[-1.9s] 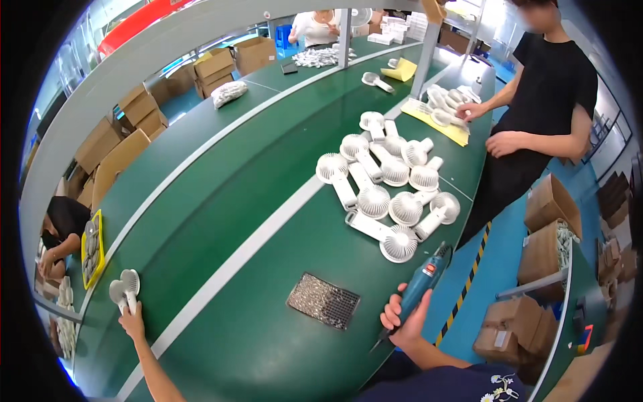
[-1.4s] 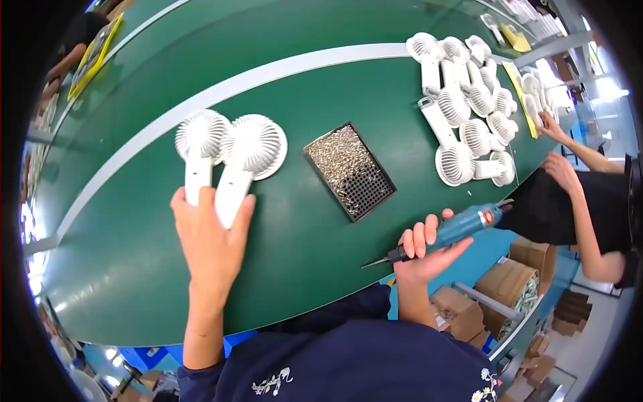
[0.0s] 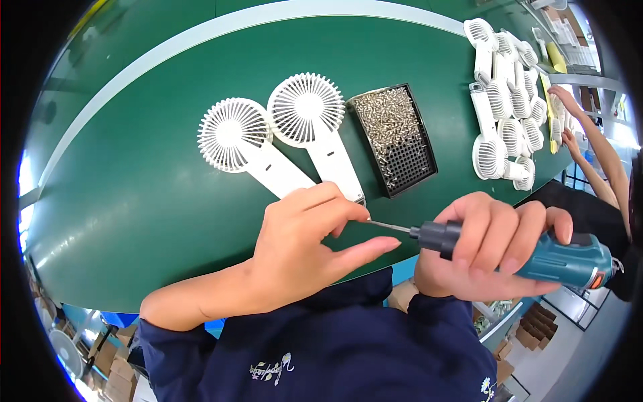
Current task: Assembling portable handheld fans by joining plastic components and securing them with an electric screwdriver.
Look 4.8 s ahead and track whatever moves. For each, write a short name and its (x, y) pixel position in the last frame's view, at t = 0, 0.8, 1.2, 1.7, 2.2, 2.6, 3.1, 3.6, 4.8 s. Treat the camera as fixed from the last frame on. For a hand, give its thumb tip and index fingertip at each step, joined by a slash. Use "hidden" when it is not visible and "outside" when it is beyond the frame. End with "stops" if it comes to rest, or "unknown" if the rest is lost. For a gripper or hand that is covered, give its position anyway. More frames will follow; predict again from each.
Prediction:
teal electric screwdriver: (522, 253) (513, 253) (506, 250) (510, 260) (486, 260) (485, 267) (508, 182) (526, 246) (467, 285)
left hand: (373, 240)/(362, 218) (352, 250)/(349, 241) (351, 252)/(345, 244) (354, 260)/(353, 240) (327, 219)/(345, 174) (329, 216)/(347, 173) (332, 215)/(348, 177) (349, 223)/(355, 199) (337, 218)/(345, 192)
right hand: (562, 283)/(565, 224) (553, 277)/(547, 216) (547, 273)/(535, 210) (544, 282)/(539, 224) (502, 323)/(500, 221) (498, 322)/(475, 223) (539, 232)/(526, 136) (563, 290)/(571, 213) (483, 337)/(466, 242)

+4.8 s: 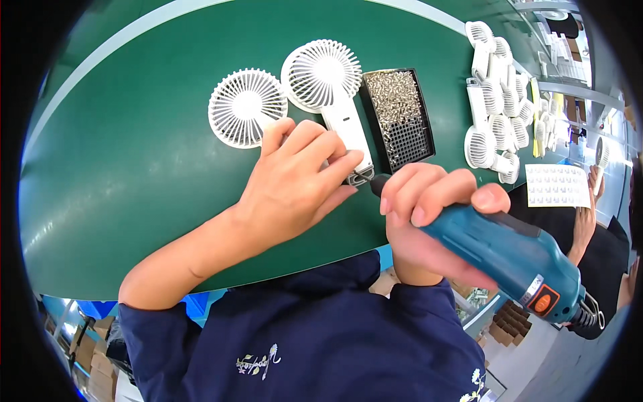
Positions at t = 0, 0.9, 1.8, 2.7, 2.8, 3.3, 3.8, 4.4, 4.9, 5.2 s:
teal electric screwdriver: (487, 246) (483, 182) (482, 255) (512, 200) (508, 196) (511, 230) (499, 228) (482, 248) (515, 211) (507, 199)
white handheld fan: (258, 119) (258, 119) (258, 119) (258, 119) (258, 119) (258, 119) (258, 119) (264, 125) stops
left hand: (340, 191)/(355, 163) (352, 202)/(346, 191) (342, 188)/(355, 159) (347, 193)/(368, 162) (348, 194)/(368, 163) (355, 205)/(361, 193) (351, 209)/(366, 166) unknown
right hand: (499, 302)/(491, 199) (524, 202)/(507, 156) (494, 305)/(486, 204) (530, 245)/(524, 163) (528, 244)/(522, 162) (540, 270)/(530, 190) (530, 272)/(530, 188) (495, 303)/(489, 188) (530, 263)/(538, 178) (526, 248)/(522, 164)

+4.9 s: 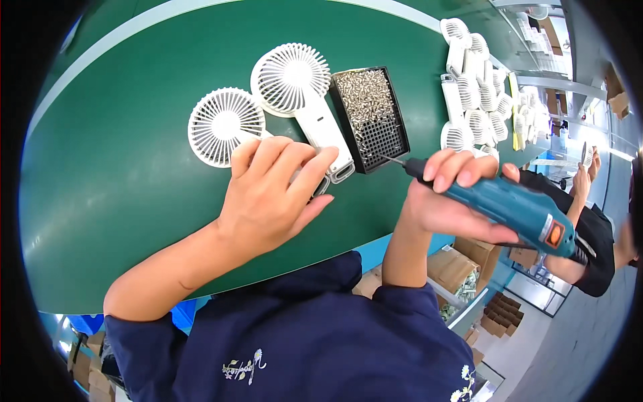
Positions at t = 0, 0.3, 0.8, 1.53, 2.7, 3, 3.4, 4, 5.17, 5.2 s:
teal electric screwdriver: (494, 203) (486, 192) (479, 232) (464, 270) (463, 206) (434, 200) (418, 189) (419, 193) (504, 179) (502, 176)
white handheld fan: (302, 103) (302, 103) (302, 103) (302, 103) (314, 104) (270, 112) (303, 82) (497, 74) hidden hidden
white handheld fan: (239, 135) (237, 134) (246, 137) (231, 129) (263, 156) (232, 163) (226, 149) (489, 92) hidden hidden
left hand: (315, 198)/(332, 153) (315, 196)/(330, 155) (330, 212)/(323, 203) (315, 222)/(337, 168) (271, 175)/(298, 128) (242, 192)/(242, 144) (268, 167)/(278, 121) (497, 102)/(495, 79) (285, 151)/(266, 160) (285, 155)/(265, 168)
right hand: (514, 254)/(517, 169) (509, 240)/(499, 155) (520, 273)/(511, 196) (493, 300)/(478, 250) (476, 224)/(452, 181) (446, 216)/(420, 185) (425, 203)/(404, 180) (426, 205)/(409, 178) (512, 213)/(503, 141) (510, 212)/(500, 139)

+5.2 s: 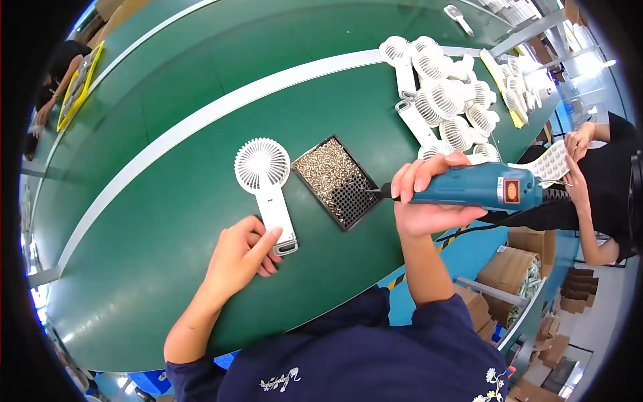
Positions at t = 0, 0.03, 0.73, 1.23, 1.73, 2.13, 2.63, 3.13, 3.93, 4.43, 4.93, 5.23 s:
teal electric screwdriver: (467, 188) (465, 186) (474, 184) (470, 197) (450, 226) (421, 210) (414, 203) (407, 221) (452, 197) (438, 196) (450, 220) (443, 221)
white handheld fan: (267, 187) (265, 187) (260, 192) (255, 190) (256, 186) (254, 183) (257, 179) (269, 186) (263, 198) (264, 204) (257, 202) (256, 202)
left hand: (278, 232)/(269, 241) (280, 234)/(270, 246) (288, 234)/(287, 227) (328, 237)/(324, 224) (329, 255)/(329, 235) (312, 230)/(310, 214) (317, 230)/(311, 225) (304, 236)/(297, 204) (316, 238)/(302, 213) (323, 238)/(310, 214) (326, 241)/(323, 238) (326, 241)/(322, 238)
right hand: (491, 216)/(451, 151) (488, 216)/(448, 150) (498, 216)/(461, 147) (514, 222)/(472, 159) (498, 250)/(433, 187) (472, 251)/(405, 169) (463, 239)/(375, 172) (454, 263)/(376, 185) (492, 236)/(443, 160) (479, 232)/(427, 157) (506, 250)/(454, 172) (500, 243)/(445, 179)

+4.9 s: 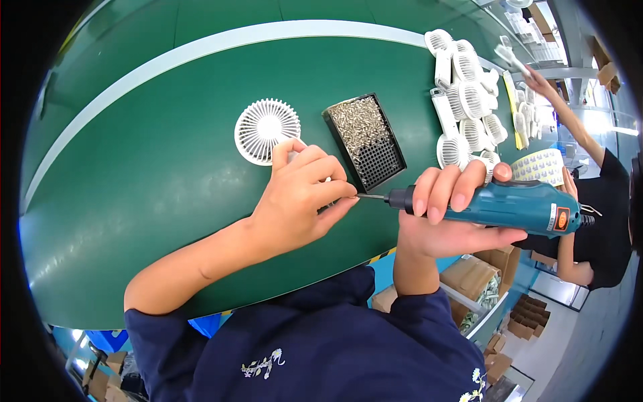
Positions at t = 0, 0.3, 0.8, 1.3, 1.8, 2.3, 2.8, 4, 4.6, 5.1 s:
teal electric screwdriver: (490, 204) (484, 204) (480, 213) (449, 254) (469, 248) (430, 223) (430, 217) hidden hidden hidden
white handheld fan: (276, 141) (276, 140) (277, 143) (284, 154) (292, 153) (370, 133) (441, 77) (426, 62) stops
left hand: (345, 202)/(345, 197) (344, 201)/(344, 197) (337, 207)/(351, 184) (297, 184)/(314, 162) (293, 179)/(311, 155) (331, 140)/(369, 110) (416, 73)/(430, 51) (58, 98)/(51, 103) unknown
right hand: (527, 243)/(510, 163) (523, 236)/(500, 167) (516, 248)/(495, 178) (457, 302)/(426, 213) (487, 288)/(470, 213) (445, 232)/(423, 208) (447, 219)/(428, 199) (462, 219)/(433, 189) (465, 202)/(432, 189) (456, 188)/(423, 187)

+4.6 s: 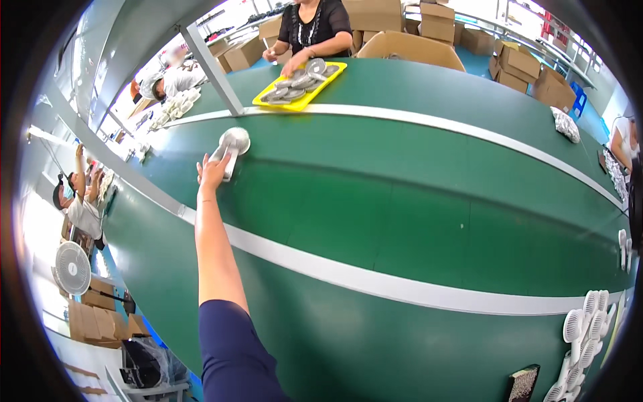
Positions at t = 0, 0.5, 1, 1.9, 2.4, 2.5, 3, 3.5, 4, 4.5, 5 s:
white handheld fan: (234, 149) (254, 152) (450, 346) (464, 386) (473, 390) stops
white handheld fan: (221, 147) (240, 155) (429, 321) (449, 359) (454, 372) stops
left hand: (230, 156)/(226, 165) (264, 178)/(247, 173) (434, 364)/(424, 350) outside/(438, 387) outside outside outside outside outside stops
right hand: outside outside (539, 401)/(523, 395) outside unknown

